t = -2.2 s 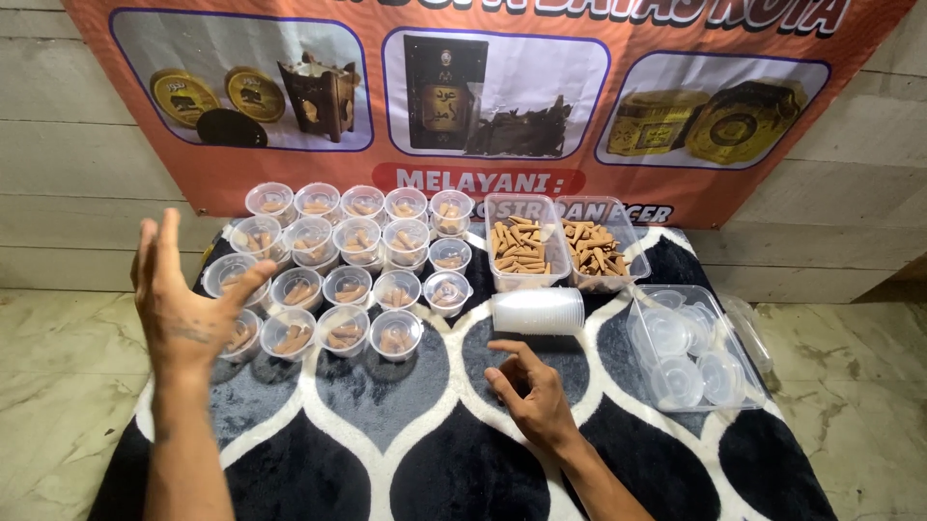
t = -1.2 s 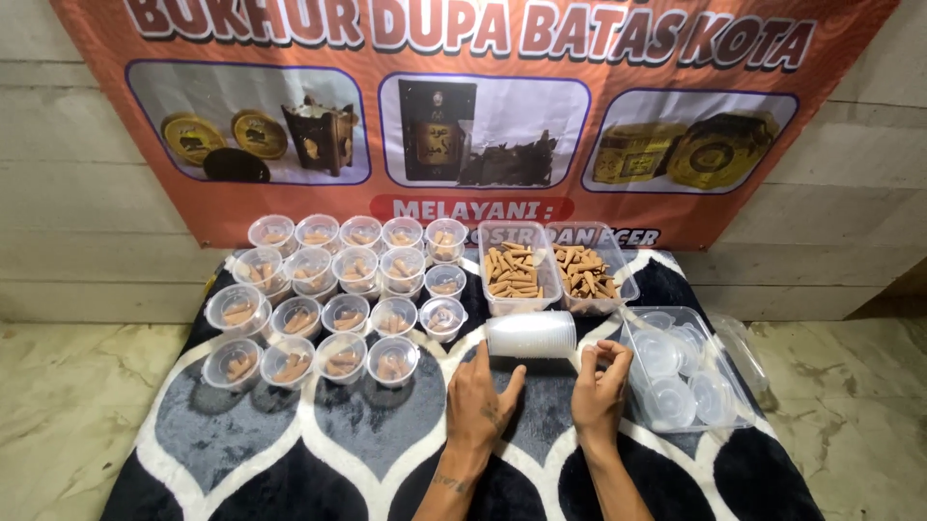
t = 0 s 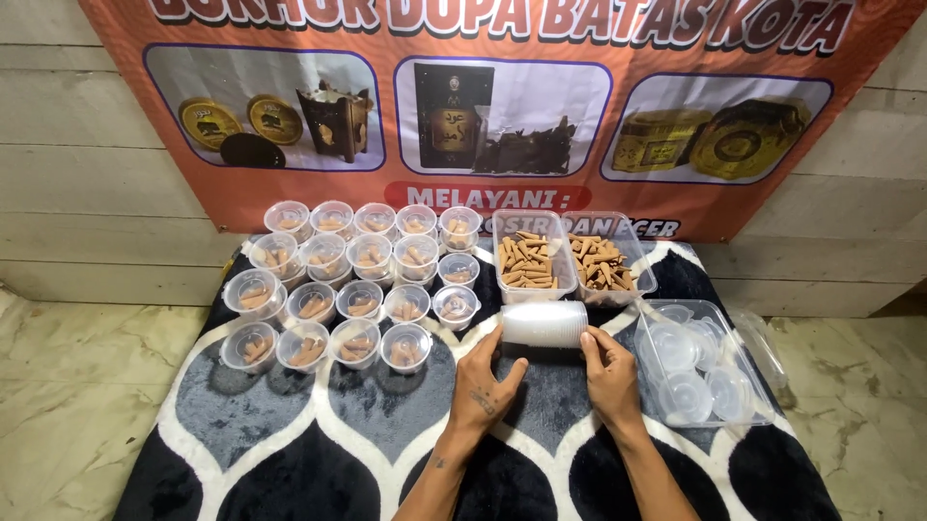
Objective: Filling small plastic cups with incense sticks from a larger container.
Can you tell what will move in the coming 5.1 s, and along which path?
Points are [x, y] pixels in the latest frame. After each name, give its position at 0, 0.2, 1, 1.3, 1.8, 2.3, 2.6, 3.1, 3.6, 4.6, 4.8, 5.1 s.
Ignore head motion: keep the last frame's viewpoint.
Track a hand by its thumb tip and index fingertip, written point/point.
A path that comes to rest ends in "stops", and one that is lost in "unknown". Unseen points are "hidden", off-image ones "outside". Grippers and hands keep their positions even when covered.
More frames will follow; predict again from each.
small clear plastic cup: hidden hidden hidden hidden [574, 324] [588, 324] [601, 325] [617, 323] [602, 314] [506, 384] [502, 387] [506, 378]
left hand: [523, 358]/[503, 316] [523, 357]/[503, 317] [523, 357]/[504, 319] [523, 357]/[505, 319] [524, 357]/[505, 319] [524, 358]/[503, 318] [524, 358]/[503, 319] [524, 357]/[503, 319] [522, 356]/[502, 318] [494, 342]/[480, 385] [490, 343]/[477, 387] [519, 362]/[496, 379]
right hand: [585, 337]/[579, 323] [585, 337]/[578, 324] [585, 337]/[579, 323] [584, 337]/[580, 324] [583, 337]/[581, 323] [583, 338]/[579, 331] [585, 334]/[590, 345] [622, 339]/[608, 335] [621, 348]/[605, 344] [532, 388]/[522, 386] [525, 394]/[512, 385] [530, 386]/[516, 372]

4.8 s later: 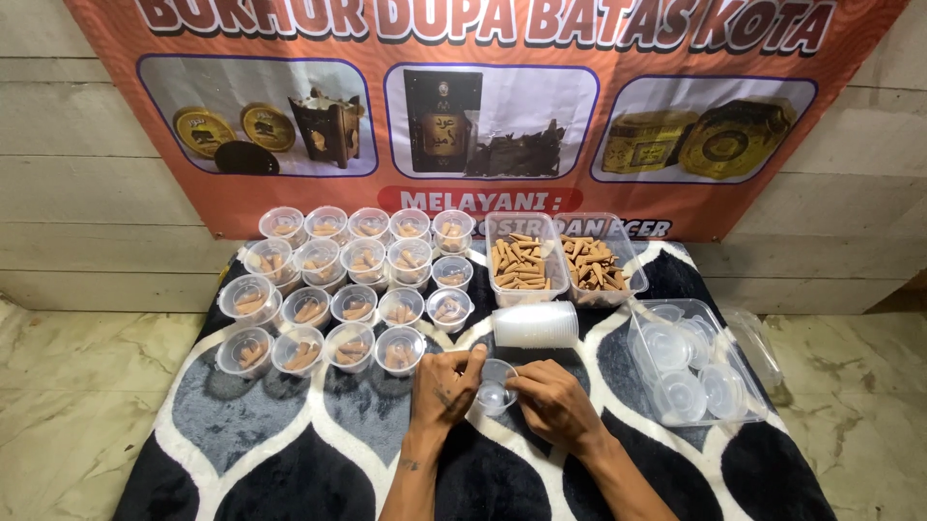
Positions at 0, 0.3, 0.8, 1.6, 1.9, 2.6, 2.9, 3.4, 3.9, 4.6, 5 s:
left hand: [481, 344]/[469, 388] [510, 362]/[488, 380] [525, 419]/[503, 352] [520, 421]/[503, 364] [516, 412]/[504, 368] [512, 414]/[494, 363] [502, 416]/[506, 362] [517, 404]/[500, 357] [503, 409]/[503, 359] [514, 412]/[500, 362] [514, 414]/[499, 361]
right hand: [518, 394]/[505, 385] [522, 386]/[508, 373] [526, 383]/[515, 373] [522, 392]/[520, 376] [519, 393]/[519, 376] [520, 391]/[519, 370] [522, 392]/[518, 378] [515, 393]/[516, 377] [513, 393]/[515, 376] [540, 374]/[532, 364] [531, 282]/[518, 264]

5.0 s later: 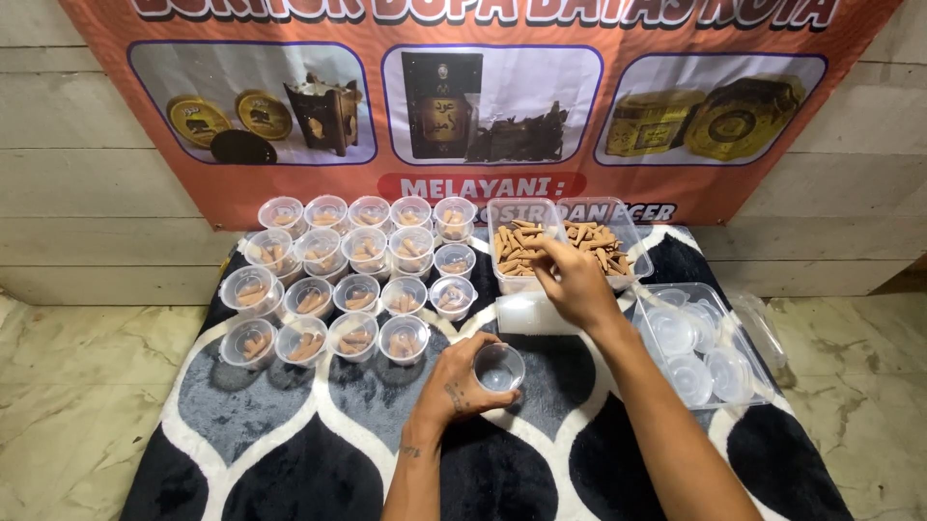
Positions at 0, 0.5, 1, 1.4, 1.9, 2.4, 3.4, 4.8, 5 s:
brown incense cone: hidden hidden hidden [516, 226] [527, 232] [506, 357] [493, 372] [495, 380] [495, 379]
right hand: [535, 267]/[522, 250] [519, 277]/[509, 269] [512, 274]/[510, 267] [514, 270]/[516, 267] [531, 244]/[528, 232] [516, 369]/[509, 352] [507, 372]/[500, 358] stops

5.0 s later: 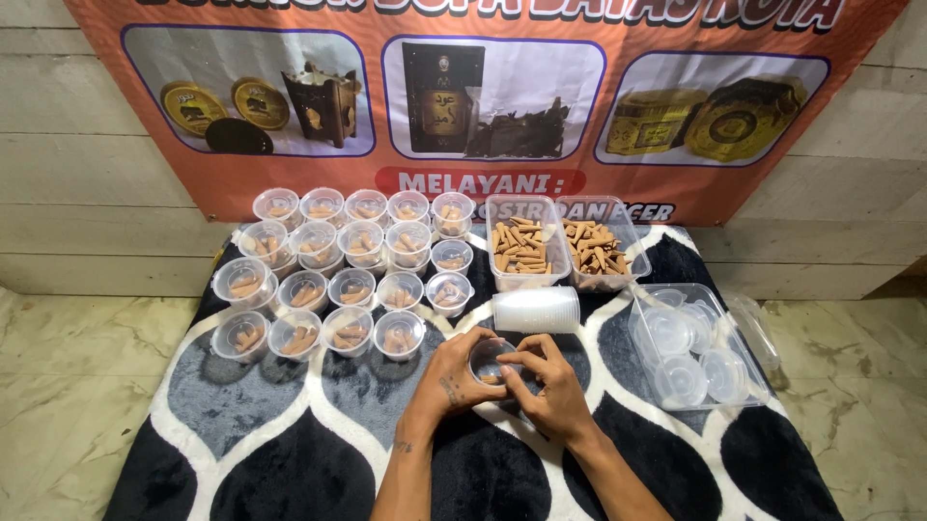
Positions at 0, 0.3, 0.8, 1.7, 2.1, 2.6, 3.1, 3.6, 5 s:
brown incense cone: hidden hidden hidden hidden hidden hidden [510, 234] [507, 328] [486, 368]
right hand: [504, 372]/[498, 360] [504, 371]/[498, 360] [505, 371]/[499, 360] [528, 339]/[520, 331] [507, 254]/[505, 249] [499, 271]/[503, 257] [502, 245]/[511, 240] [506, 350]/[503, 311] [514, 363]/[493, 330]

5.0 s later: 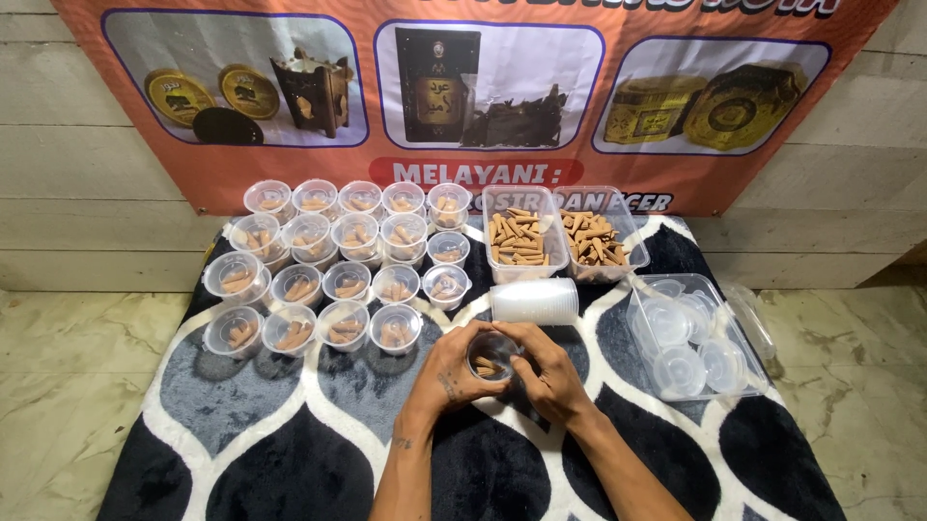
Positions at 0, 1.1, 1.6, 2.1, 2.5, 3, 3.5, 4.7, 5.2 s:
brown incense cone: hidden hidden hidden [502, 247] [513, 286] [492, 335] [488, 352] [490, 362] [489, 363]
right hand: [514, 356]/[492, 324] [518, 276]/[499, 265] [500, 262]/[518, 278] [508, 250]/[518, 266] [505, 294]/[502, 288] [511, 349]/[505, 329] [511, 352]/[500, 329] [523, 348]/[514, 328] [541, 253]/[538, 246]

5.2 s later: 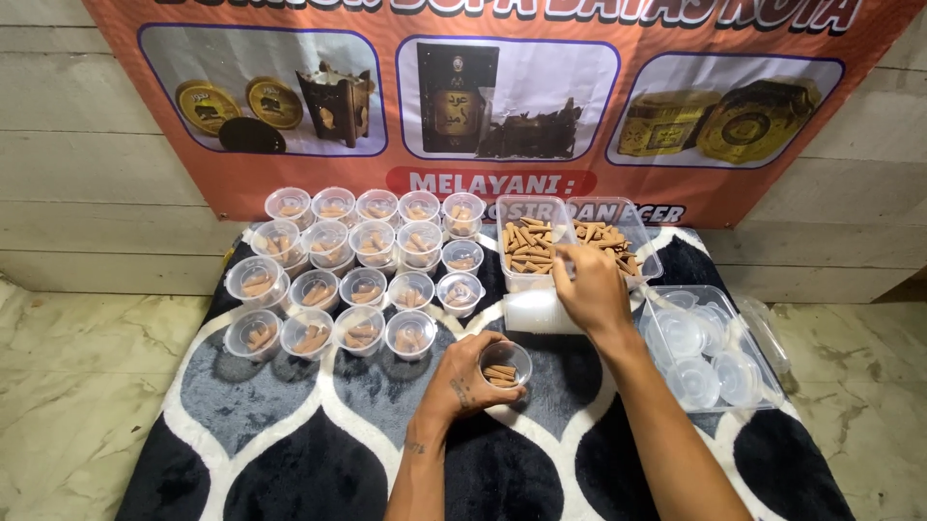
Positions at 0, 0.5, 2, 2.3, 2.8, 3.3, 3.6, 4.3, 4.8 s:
brown incense cone: hidden hidden [530, 223] [518, 260] [519, 336] [507, 349] [505, 363] stops
right hand: [555, 262]/[551, 254] [538, 265]/[534, 263] [528, 240]/[527, 242] [524, 269]/[512, 261] [529, 347]/[524, 328] [519, 358]/[514, 346] stops

